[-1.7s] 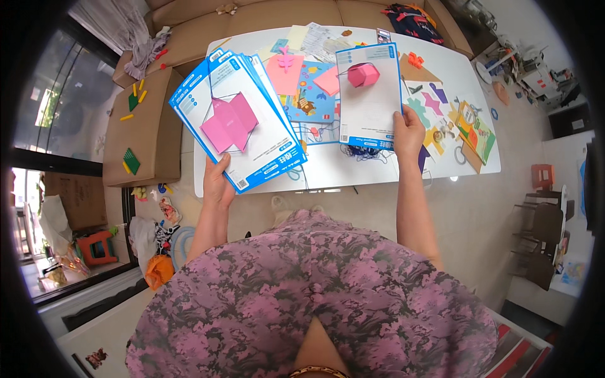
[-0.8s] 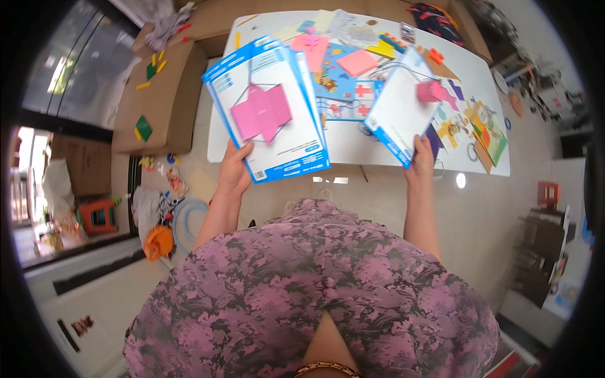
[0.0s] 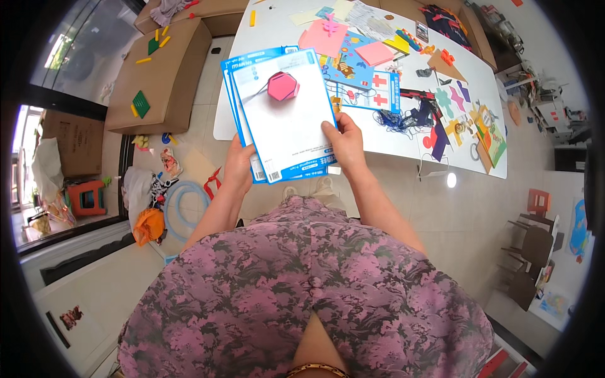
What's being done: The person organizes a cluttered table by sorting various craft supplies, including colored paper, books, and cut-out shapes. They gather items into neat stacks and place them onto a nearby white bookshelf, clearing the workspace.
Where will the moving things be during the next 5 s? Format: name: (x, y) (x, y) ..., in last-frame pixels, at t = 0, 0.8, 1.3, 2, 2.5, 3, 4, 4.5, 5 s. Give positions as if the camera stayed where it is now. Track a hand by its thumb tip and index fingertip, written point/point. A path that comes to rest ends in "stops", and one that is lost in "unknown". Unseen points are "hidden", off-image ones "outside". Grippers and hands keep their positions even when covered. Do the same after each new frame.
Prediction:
stack of blue-bordered geometry cards: (242, 115) (237, 129) (287, 117) (310, 96) (295, 114) (298, 113) (296, 156) (259, 188) (255, 239)
blue-bordered card with pink hexagonal prism: (286, 115) (280, 130) (290, 116) (314, 97) (298, 113) (301, 113) (298, 156) (262, 188) (255, 239)
blue instruction sheet with red diagrams: (364, 94) (364, 94) (364, 94) (364, 94) (383, 76) (404, 69) (390, 85) (390, 85) hidden
left hand: (261, 141)/(259, 127) (254, 147)/(256, 136) (271, 131)/(266, 124) (309, 116)/(296, 107) (299, 136)/(277, 125) (301, 135)/(282, 126) (285, 183)/(263, 161) (264, 220)/(238, 205) (272, 258)/(250, 258)
right hand: (325, 124)/(327, 119) (306, 140)/(315, 124) (317, 122)/(329, 99) (382, 94)/(384, 89) (380, 97)/(387, 97) (416, 84)/(417, 85) (291, 81)/(285, 78) (232, 130)/(241, 131) (189, 169)/(190, 177)

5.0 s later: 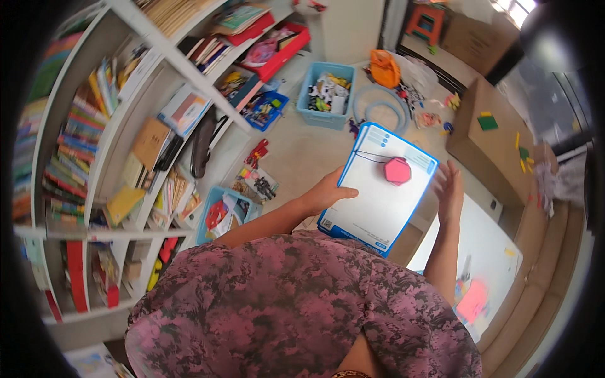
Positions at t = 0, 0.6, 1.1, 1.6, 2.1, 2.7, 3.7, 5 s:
stack of blue-bordered geometry cards: (378, 189) (252, 212) (184, 185) (148, 183) (139, 169) (131, 159) (139, 138) (167, 103)
blue-bordered card with pink hexagonal prism: (378, 189) (252, 212) (184, 185) (148, 183) (139, 169) (131, 159) (139, 138) (167, 102)
left hand: (356, 194)/(361, 173) (284, 202)/(277, 180) (229, 195)/(227, 180) (201, 195)/(196, 183) (183, 187)/(178, 182) (165, 184)/(161, 186) (175, 167)/(168, 172) (207, 194)/(205, 193)
right hand: (455, 169)/(444, 161) (330, 173)/(327, 164) (256, 155)/(257, 146) (226, 167)/(225, 161) (205, 158)/(202, 154) (197, 151)/(194, 153) (207, 138)/(203, 139) (208, 102)/(211, 95)

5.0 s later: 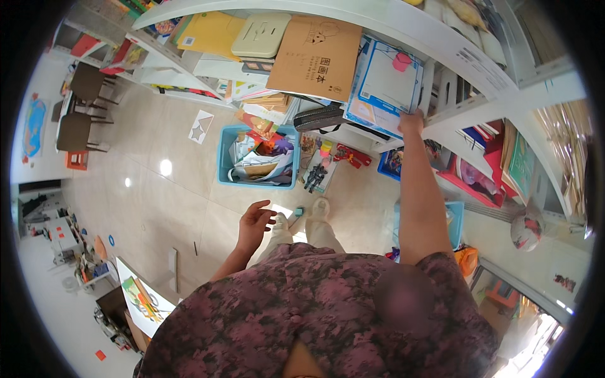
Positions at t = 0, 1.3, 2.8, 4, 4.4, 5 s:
stack of blue-bordered geometry cards: (389, 77) outside hidden hidden hidden hidden
blue-bordered card with pink hexagonal prism: (390, 77) outside hidden hidden hidden hidden
white sheet with pink star and teal shape: hidden (181, 335) (181, 335) (181, 335) (183, 348) (177, 362)
left hand: (269, 213)/(269, 203) outside (234, 371)/(236, 364) (236, 375)/(233, 372) (245, 372)/(241, 366) (233, 369)/(237, 370)
right hand: (400, 112)/(410, 111) (230, 314)/(233, 313) (224, 357)/(225, 356) (184, 321)/(184, 318) (181, 334)/(182, 333) (185, 348)/(184, 346)

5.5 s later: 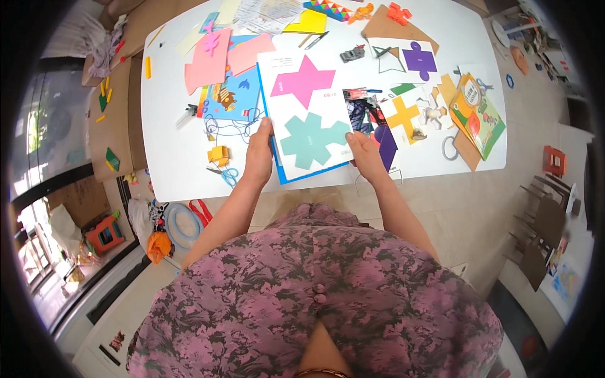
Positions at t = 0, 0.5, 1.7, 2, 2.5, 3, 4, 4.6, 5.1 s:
blue instruction sheet with red diagrams: (288, 176) (329, 170) (328, 180) (326, 188) (321, 192) (317, 193) (302, 199) (302, 191) (328, 180)
white sheet with pink star and teal shape: (308, 113) (307, 115) (310, 125) (306, 133) (300, 138) (294, 141) (274, 153) (276, 152) (302, 152)
cut-out sheet with yellow cross: (416, 115) (416, 115) (416, 116) (416, 116) (410, 103) (418, 90) (376, 130) (366, 137) (436, 129)
left hand: (264, 121)/(288, 127) (283, 126)/(284, 124) (278, 139)/(275, 133) (277, 147)/(274, 141) (273, 152)/(270, 147) (270, 157)/(268, 150) (252, 159)/(249, 147) (250, 154)/(248, 145) (271, 163)/(263, 155)
right hand: (348, 136)/(345, 147) (393, 110)/(389, 115) (424, 134)/(424, 141) (429, 127)/(434, 135) (436, 108)/(450, 113) (430, 101)/(433, 102) (393, 133)/(393, 132) (376, 135)/(377, 131) (446, 133)/(445, 132)

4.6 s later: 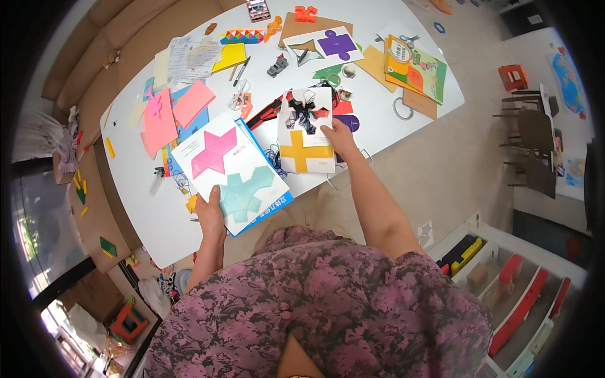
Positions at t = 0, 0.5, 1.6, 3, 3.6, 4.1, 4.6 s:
blue instruction sheet with red diagrams: (274, 204) (292, 185) (320, 192) (292, 209) (266, 223) (252, 234) (237, 234)
white sheet with pink star and teal shape: (230, 173) (239, 172) (267, 183) (235, 196) (212, 222) (206, 241) (196, 245)
cut-out sheet with yellow cross: (307, 130) (367, 97) (379, 99) stops
sheet with purple shape and star hole: (322, 48) (322, 48) (321, 46) (321, 74) (304, 81) (314, 83) (314, 83)
blue cartoon colored-paper pack: (187, 132) (187, 132) (187, 132) (187, 132) (187, 132) (187, 132) (186, 145)
left hand: (215, 188)/(212, 182) (234, 188)/(226, 185) (263, 199)/(257, 198) (229, 215)/(224, 209) (209, 241)/(206, 236) (206, 258)/(205, 253) (197, 261)/(196, 258)
right hand: (321, 127)/(321, 125) (385, 96)/(385, 96) (341, 61)/(355, 54) (359, 102)/(355, 97) (339, 108)/(334, 108) (253, 126)/(256, 126) (207, 146)/(223, 126)

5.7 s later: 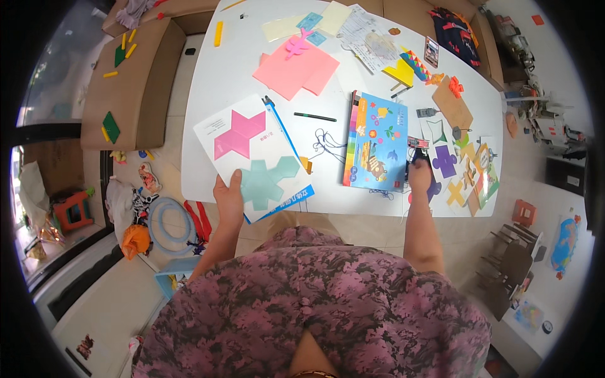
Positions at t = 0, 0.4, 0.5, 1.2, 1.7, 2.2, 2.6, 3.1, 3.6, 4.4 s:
blue instruction sheet with red diagrams: (296, 197) (301, 193) (301, 194) (315, 187) (315, 190) (318, 185) (316, 188) (310, 198) (300, 202) (317, 201)
white sheet with pink star and teal shape: (251, 156) (258, 156) (257, 158) (275, 148) (276, 154) (275, 143) (271, 142) (268, 146) (260, 152) (277, 157)
blue cartoon colored-paper pack: (377, 142) (367, 153) stops
white printed paper with scribbles: (370, 40) (373, 43) (369, 41) (338, 67) stops
yellow book: (401, 73) (401, 73) (401, 73) (401, 73) (387, 57) (395, 68) (406, 96) (406, 137) (398, 169) (387, 219)
left hand: (237, 172)/(234, 164) (243, 172)/(237, 165) (244, 174)/(239, 168) (260, 161)/(257, 156) (263, 166)/(259, 161) (261, 159)/(258, 153) (257, 159)/(254, 152) (251, 162)/(249, 154) (244, 167)/(241, 157) (259, 174)/(253, 161)
right hand: (410, 163)/(415, 159) (381, 74)/(382, 78) (375, 69)/(376, 74) (385, 88)/(392, 96) (397, 80)/(411, 90) (415, 92)/(412, 91) (425, 137)/(420, 132) (432, 160)/(427, 153) (436, 172)/(427, 165) (403, 200)/(395, 186)

